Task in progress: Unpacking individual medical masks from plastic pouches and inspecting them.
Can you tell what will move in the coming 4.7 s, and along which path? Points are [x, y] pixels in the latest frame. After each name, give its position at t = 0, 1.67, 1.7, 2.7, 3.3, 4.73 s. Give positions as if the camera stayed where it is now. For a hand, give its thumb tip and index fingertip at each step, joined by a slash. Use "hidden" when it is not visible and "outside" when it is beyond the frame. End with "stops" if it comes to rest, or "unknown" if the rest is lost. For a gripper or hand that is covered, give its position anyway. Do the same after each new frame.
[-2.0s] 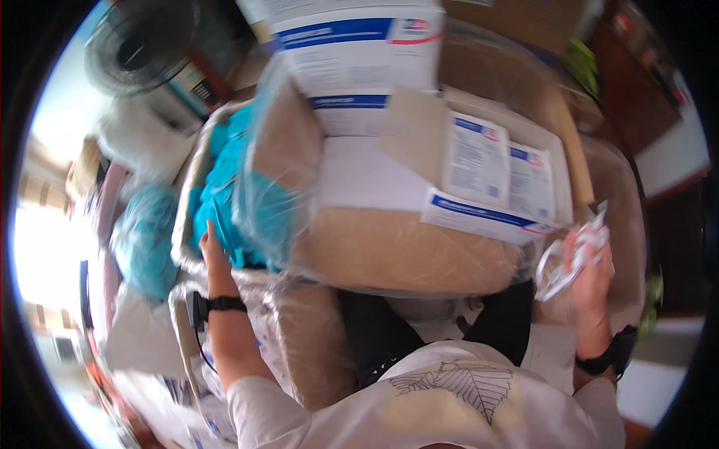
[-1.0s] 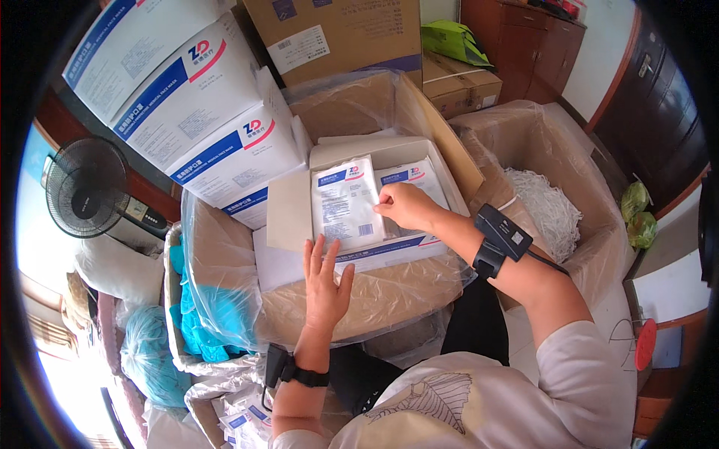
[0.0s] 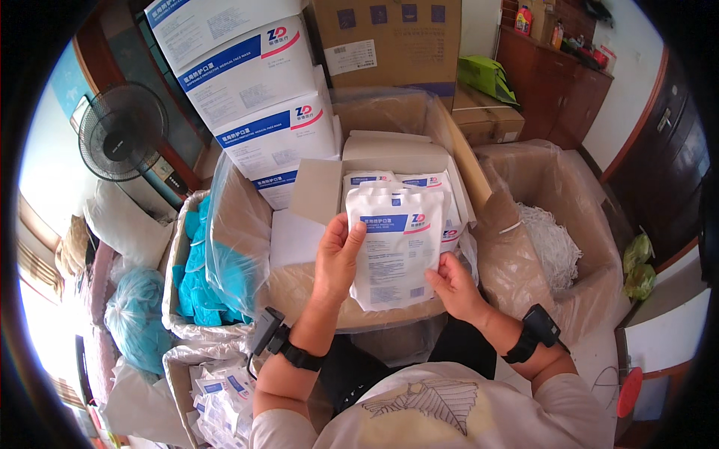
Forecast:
stack of white mask pouches: [394, 247] [354, 341] [349, 342] [361, 376] [366, 372] [392, 377]
left hand: [360, 224]/[362, 213] [366, 330]/[367, 314] [363, 329]/[365, 314] [370, 339]/[373, 353] [382, 340]/[377, 346] [380, 334]/[384, 347]
right hand: [428, 275]/[427, 269] [441, 214]/[407, 201] [427, 220]/[392, 211] [389, 347]/[397, 341] [384, 355]/[401, 348] [394, 355]/[403, 346]

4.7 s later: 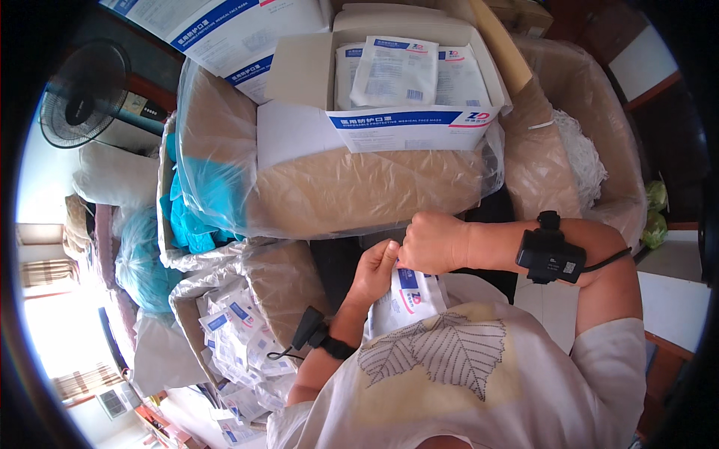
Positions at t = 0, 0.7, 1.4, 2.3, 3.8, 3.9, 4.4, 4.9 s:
stack of white mask pouches: [407, 301] [352, 269] [332, 263] [335, 262] [345, 269] [348, 271] [247, 316] [280, 340]
stack of teal masks: hidden [360, 241] [325, 231] [329, 241] [344, 224] [347, 224] [448, 106] [423, 167]
left hand: [390, 241]/[395, 257] [311, 215]/[319, 225] [270, 225]/[292, 230] [289, 231]/[303, 238] [324, 247]/[325, 244] [328, 249]/[328, 248] [222, 329]/[216, 334] [311, 340]/[304, 333]
right hand: [408, 269]/[418, 258] [417, 258]/[420, 239] [365, 278]/[352, 260] [351, 244]/[357, 229] [355, 228]/[354, 220] [360, 224]/[358, 219] [497, 86]/[467, 79] [461, 127]/[449, 123]

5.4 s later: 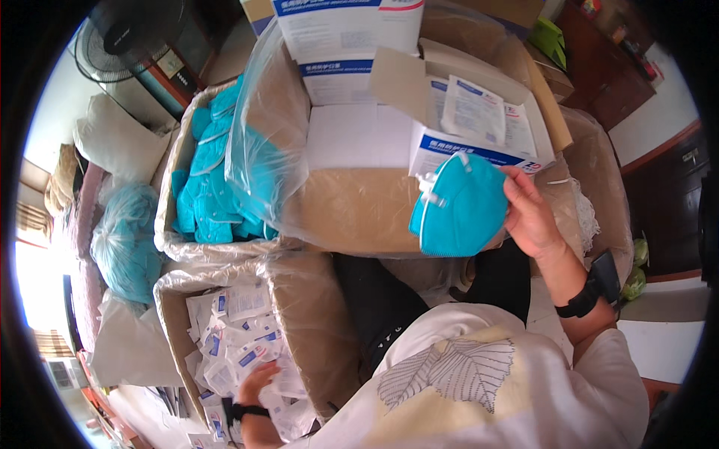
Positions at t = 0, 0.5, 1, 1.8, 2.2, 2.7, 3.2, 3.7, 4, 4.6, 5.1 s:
stack of teal masks: [461, 207] [497, 254] [523, 236] [503, 202] [482, 201] [505, 250] [387, 197] [401, 175] [348, 156] [398, 299] [427, 314]
bunch of white elastic straps: hidden hidden hidden hidden hidden hidden [451, 224] [432, 254] [425, 237] [443, 273] [446, 271]
left hand: [274, 369]/[274, 363] [463, 278]/[461, 242] [494, 241]/[489, 222] [476, 219]/[464, 202] [459, 203]/[447, 201] [525, 201]/[509, 183] [359, 134]/[364, 158] [368, 80]/[385, 113] [296, 85]/[311, 104] [426, 274]/[417, 231] [447, 283]/[450, 280]
right hand: [510, 178]/[497, 172] [507, 242]/[502, 229] [526, 216]/[518, 197] [536, 193]/[522, 190] [515, 197]/[496, 187] [498, 218]/[487, 207] [489, 238]/[479, 248] [421, 232]/[401, 243] [437, 246]/[425, 267] [462, 263]/[454, 267] [459, 270]/[456, 268]

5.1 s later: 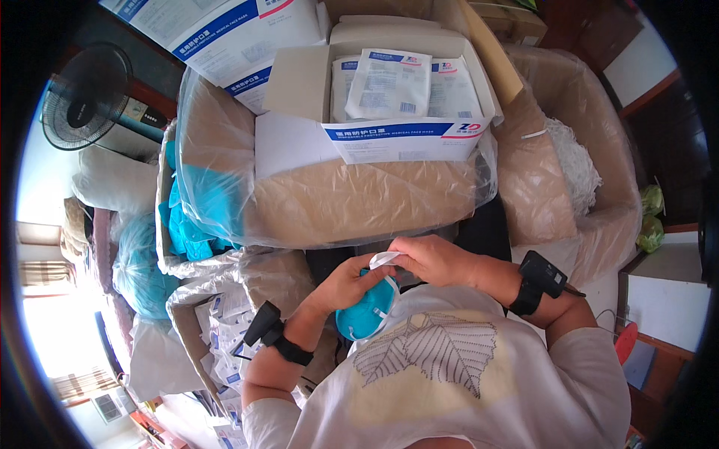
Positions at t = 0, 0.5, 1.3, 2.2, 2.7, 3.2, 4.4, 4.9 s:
stack of teal masks: [366, 306] [372, 320] hidden [364, 319] [365, 319] [372, 326] [345, 345] [333, 276]
bunch of white elastic straps: [385, 262] [394, 277] [427, 304] [368, 263] [373, 268] [386, 278] [360, 300] [321, 244]
left hand: [387, 273]/[396, 269] [388, 277]/[396, 289] [393, 319]/[395, 342] [367, 274]/[369, 293] [386, 289]/[389, 287] [397, 298]/[393, 306] [366, 320]/[360, 323] [289, 238]/[317, 231]
right hand: [396, 262]/[397, 258] [404, 277]/[409, 291] [469, 291]/[489, 299] [393, 245]/[387, 279] [387, 286]/[396, 297] [403, 298]/[415, 308] [497, 306]/[512, 316] [421, 249]/[420, 241]

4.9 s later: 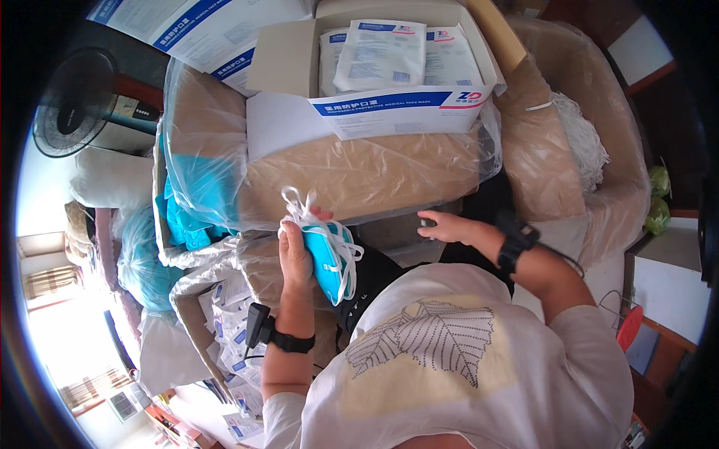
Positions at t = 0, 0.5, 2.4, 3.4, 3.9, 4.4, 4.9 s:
stack of teal masks: [330, 258] [341, 224] [322, 274] [368, 243] [317, 264] [338, 262] [317, 257]
bunch of white elastic straps: [317, 224] [332, 199] [338, 234] [365, 170] [361, 214] [369, 215] [346, 287]
left hand: [282, 220]/[312, 212] [281, 212]/[307, 198] [332, 234]/[365, 245] [337, 199]/[351, 205] [319, 211]/[313, 222] [329, 215]/[326, 212] [286, 239]/[288, 235]
right hand: [424, 226]/[423, 217] [360, 228]/[359, 222] [354, 238]/[355, 218] [373, 206]/[365, 196] [372, 250]/[365, 230] [380, 223]/[388, 220] [385, 338]/[394, 318]

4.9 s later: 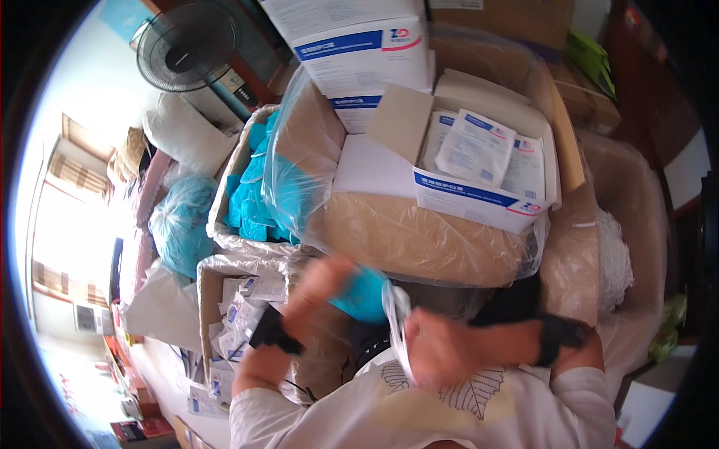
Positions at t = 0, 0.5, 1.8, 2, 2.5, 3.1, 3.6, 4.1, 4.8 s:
stack of teal masks: [362, 294] [247, 196] hidden hidden hidden hidden hidden hidden hidden
bunch of white elastic straps: [397, 320] [475, 282] hidden hidden hidden hidden hidden hidden hidden
stack of white mask pouches: [475, 148] [475, 148] [455, 143] [453, 141] [454, 140] [469, 104] [485, 178] [481, 261] [447, 300]
left hand: [343, 270]/[345, 267] [223, 206]/[237, 209] [443, 198]/[441, 173] [444, 195]/[440, 172] [448, 192]/[441, 169] [433, 177]/[431, 159] [470, 180]/[436, 133] [445, 246]/[470, 204] [432, 293]/[434, 266]
right hand: [411, 367]/[424, 354] [485, 289]/[478, 295] [471, 168]/[483, 163] [467, 167]/[475, 166] [476, 156]/[487, 157] [493, 130]/[498, 117] [513, 216]/[521, 191] [505, 222]/[512, 176] [463, 292]/[470, 268]

